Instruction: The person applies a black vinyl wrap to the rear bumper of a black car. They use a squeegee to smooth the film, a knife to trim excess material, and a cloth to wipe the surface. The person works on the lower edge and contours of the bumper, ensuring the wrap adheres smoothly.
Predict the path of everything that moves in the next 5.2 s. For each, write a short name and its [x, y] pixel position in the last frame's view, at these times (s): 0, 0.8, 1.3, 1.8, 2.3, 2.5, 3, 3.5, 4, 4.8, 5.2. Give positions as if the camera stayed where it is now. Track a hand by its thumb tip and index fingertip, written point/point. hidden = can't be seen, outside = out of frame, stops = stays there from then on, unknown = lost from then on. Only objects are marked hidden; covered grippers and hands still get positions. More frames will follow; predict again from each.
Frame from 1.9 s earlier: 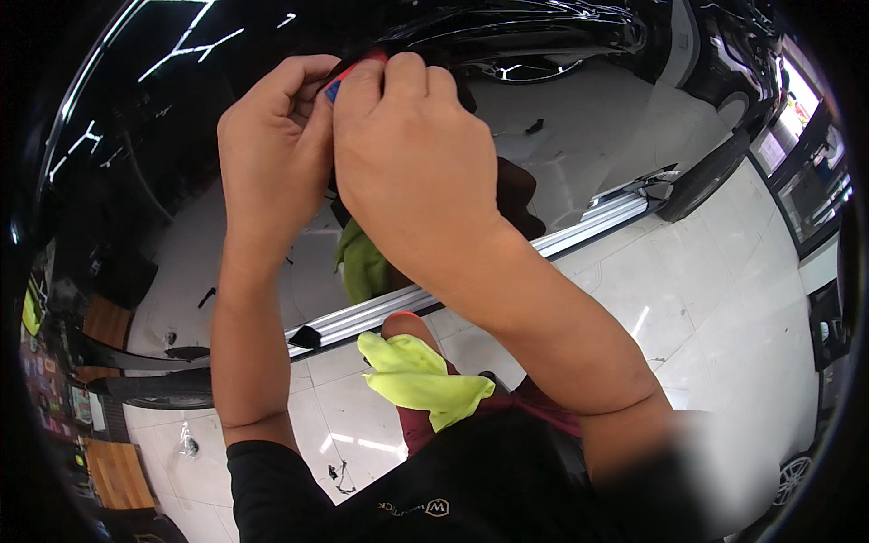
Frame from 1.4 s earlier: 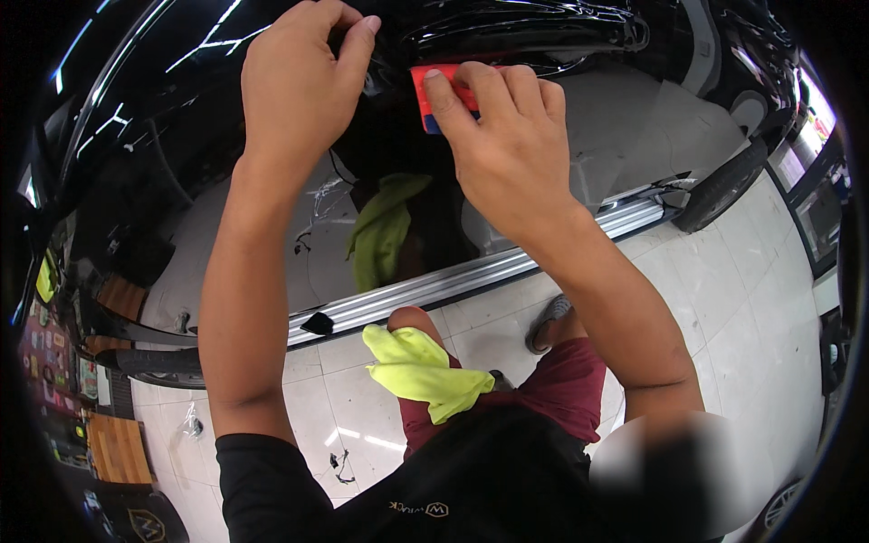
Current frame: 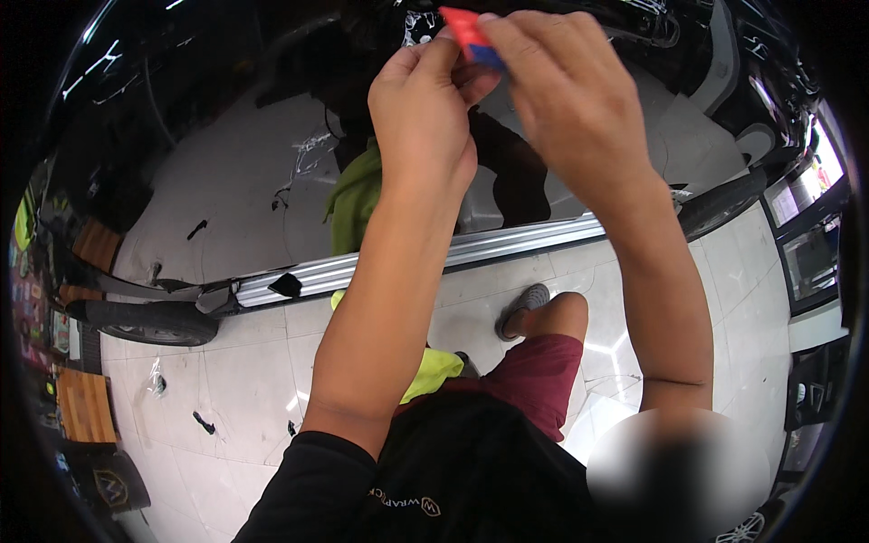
red squeegee with blue felt edge: [471, 37] [540, 67] [557, 378] [557, 363] [418, 325] [365, 282] [351, 266] [356, 266] stops
neon yellow cloth: [432, 371] [432, 371] [432, 371] [432, 371] [432, 371] [432, 371] [432, 371] [432, 371] [370, 360] [402, 363] [391, 347]
left hand: [444, 35]/[463, 40] [463, 13]/[479, 22] [516, 196]/[517, 178] [394, 348]/[384, 326] [409, 312]/[406, 297] [357, 273]/[356, 261] [342, 255]/[343, 254] [350, 275]/[346, 270] [366, 317]/[365, 303] [413, 382]/[397, 350] [436, 266]/[437, 197]
right hand: [517, 65]/[491, 19] [575, 105]/[561, 44] [563, 379]/[570, 354] [557, 373]/[576, 354] [470, 355]/[477, 328] [542, 380]/[554, 378] [554, 378]/[557, 380] [523, 410]/[526, 400] [526, 426]/[532, 410] [547, 466]/[543, 452] [555, 458]/[555, 453]

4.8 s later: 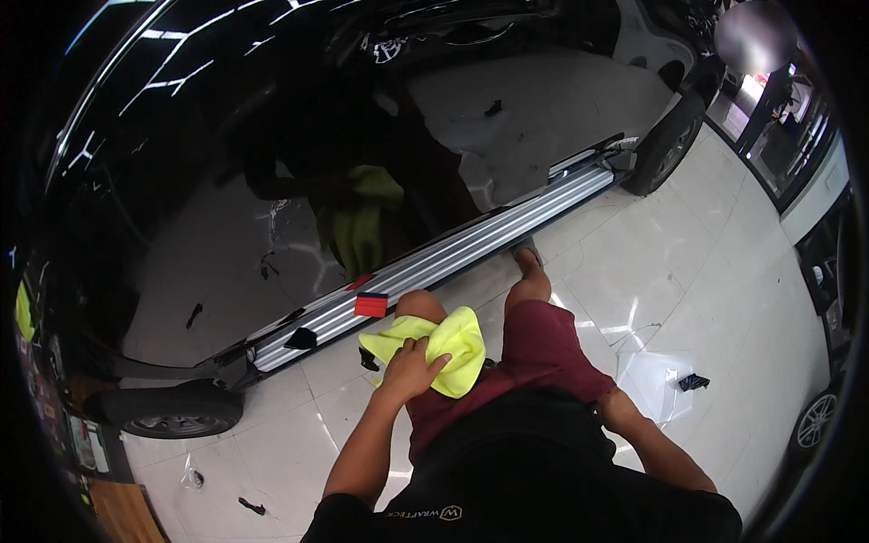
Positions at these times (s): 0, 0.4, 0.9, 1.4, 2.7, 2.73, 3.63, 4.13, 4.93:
slim utility knife: hidden hidden [598, 211] [448, 46] [395, 67] [394, 65] [392, 54] [391, 66] [387, 81]
left hand: [448, 358]/[427, 339] [437, 210]/[426, 165] [361, 11]/[354, 9] [387, 20]/[382, 8] [376, 21]/[370, 13] [376, 21]/[370, 13] [376, 24]/[372, 15] [367, 23]/[362, 15] [363, 29]/[355, 22]
right hand: [593, 404]/[585, 393] [598, 394]/[596, 391] [610, 240]/[599, 218] [459, 70]/[448, 70] [398, 83]/[387, 77] [397, 82]/[386, 76] [400, 76]/[389, 71] [397, 90]/[388, 82] [391, 102]/[381, 94]

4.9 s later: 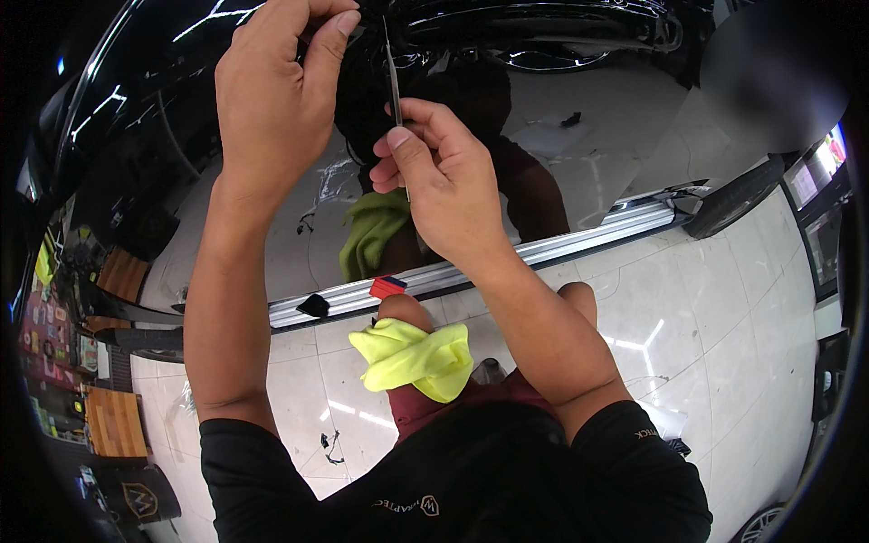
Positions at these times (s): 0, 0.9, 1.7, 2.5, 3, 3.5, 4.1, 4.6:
slim utility knife: [395, 95] [406, 96] [470, 93] [413, 102] [421, 102] [432, 107] [442, 104] [448, 105]
strip of excess black vinyl: hidden [352, 28] hidden [360, 37] [361, 43] [357, 54] [358, 66] [351, 79]
left hand: [347, 20]/[341, 6] [339, 41]/[329, 27] [388, 41]/[365, 21] [370, 42]/[357, 31] [371, 50]/[360, 37] [365, 61]/[360, 47] [367, 75]/[368, 61] [358, 88]/[361, 73]
right hand: [393, 133]/[388, 112] [415, 136]/[407, 116] [471, 138]/[461, 109] [425, 145]/[413, 116] [435, 147]/[424, 118] [449, 145]/[439, 120] [465, 143]/[454, 120] [476, 143]/[465, 120]

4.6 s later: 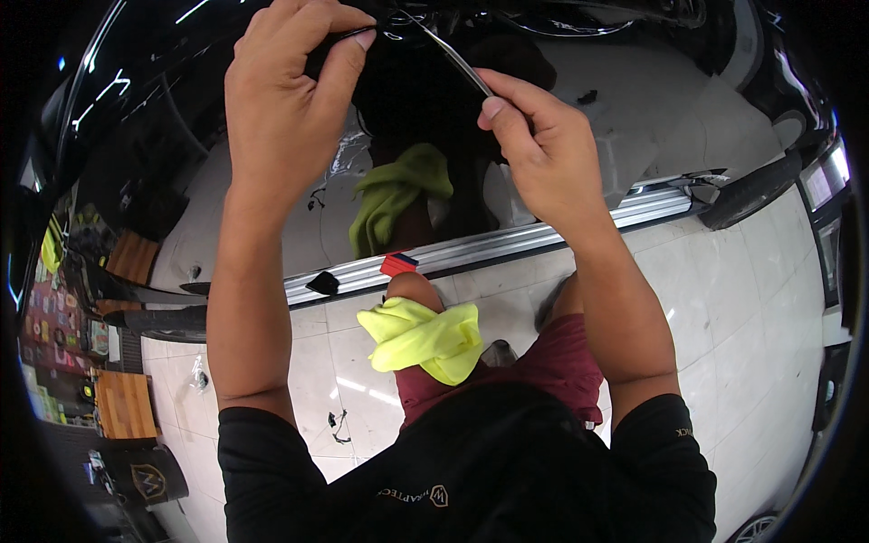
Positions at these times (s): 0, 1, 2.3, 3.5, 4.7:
slim utility knife: [462, 65] [503, 51] [508, 102] [461, 45] [469, 30]
strip of excess black vinyl: [353, 31] [361, 46] [349, 61] [361, 18] [370, 36]
left hand: [361, 40]/[364, 25] [361, 87]/[357, 63] [368, 108]/[348, 78] [369, 35]/[351, 2] [371, 45]/[378, 25]
right hand: [492, 106]/[480, 83] [532, 110]/[512, 78] [500, 138]/[501, 109] [504, 101]/[483, 44] [544, 82]/[505, 21]

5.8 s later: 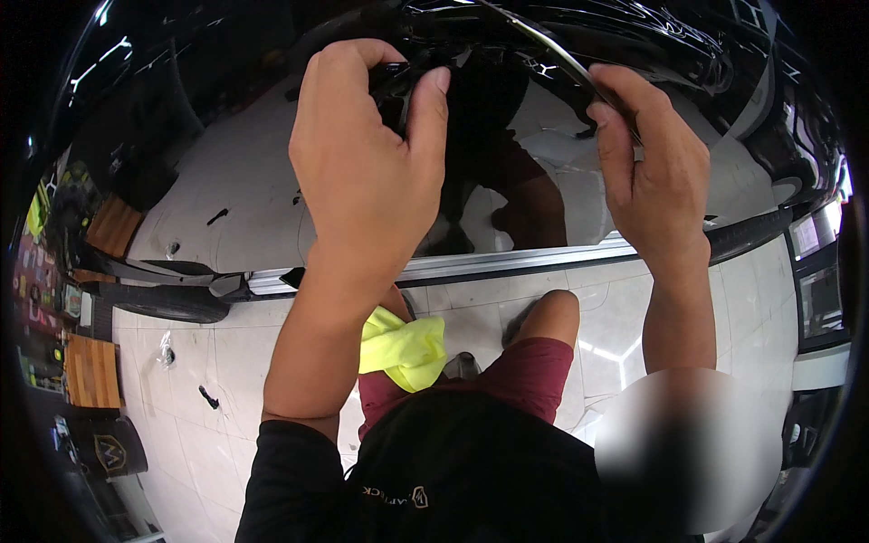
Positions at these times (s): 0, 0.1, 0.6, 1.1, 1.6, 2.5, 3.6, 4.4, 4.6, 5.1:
slim utility knife: [563, 58] [544, 74] [510, 70] [505, 64] [520, 64] [536, 71] [562, 72] [541, 355] [532, 386] [506, 359]
strip of excess black vinyl: [398, 81] [383, 80] [381, 95] [390, 97] [394, 99] [426, 135] [487, 172] [299, 321] [288, 331] [306, 344]
left hand: [433, 82]/[391, 66] [422, 74]/[383, 63] [402, 91]/[387, 87] [414, 87]/[397, 80] [421, 95]/[407, 87] [439, 127]/[429, 119] [479, 184]/[492, 171] [335, 305]/[335, 292] [291, 332]/[286, 320] [308, 349]/[301, 341]
right hand: [605, 109]/[585, 73] [599, 106]/[578, 74] [583, 104]/[553, 69] [586, 95]/[552, 61] [592, 104]/[564, 64] [606, 105]/[578, 70] [621, 101]/[602, 72] [549, 364]/[551, 373] [539, 399]/[538, 392] [513, 373]/[509, 355]

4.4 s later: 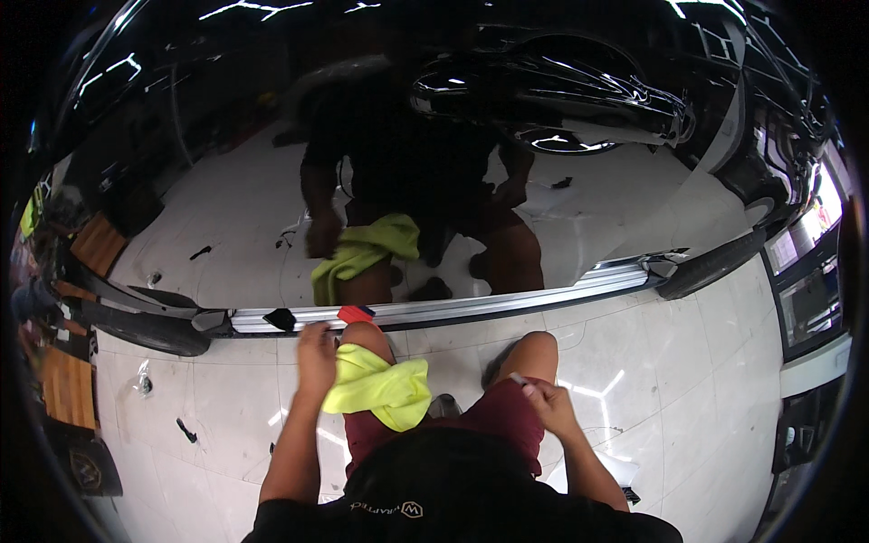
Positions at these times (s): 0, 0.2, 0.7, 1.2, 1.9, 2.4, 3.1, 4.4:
red squeegee with blue felt edge: [356, 314] [356, 314] [356, 314] [356, 314] [361, 327] [505, 314] [440, 152] [497, 166]
slim utility knife: [520, 381] [512, 412] [482, 389] hidden hidden [423, 300] stops
neon yellow cloth: [380, 387] [380, 387] [380, 387] [380, 387] [335, 384] [371, 409] [345, 378] [345, 378]
strip of excess black vinyl: [293, 354] [280, 364] [292, 379] [271, 420] hidden hidden hidden hidden
left hand: [329, 340]/[330, 327] [282, 365]/[278, 353] [294, 384]/[287, 376] [292, 420]/[288, 413] [313, 390]/[305, 391] [376, 375]/[372, 358] [406, 372]/[402, 361] [397, 366]/[396, 356]
right hand: [527, 389]/[530, 398] [520, 424]/[518, 417] [494, 402]/[490, 386] [428, 308]/[425, 300] [363, 331]/[364, 317] [480, 346]/[488, 299] [461, 181]/[439, 139] [512, 184]/[478, 152]

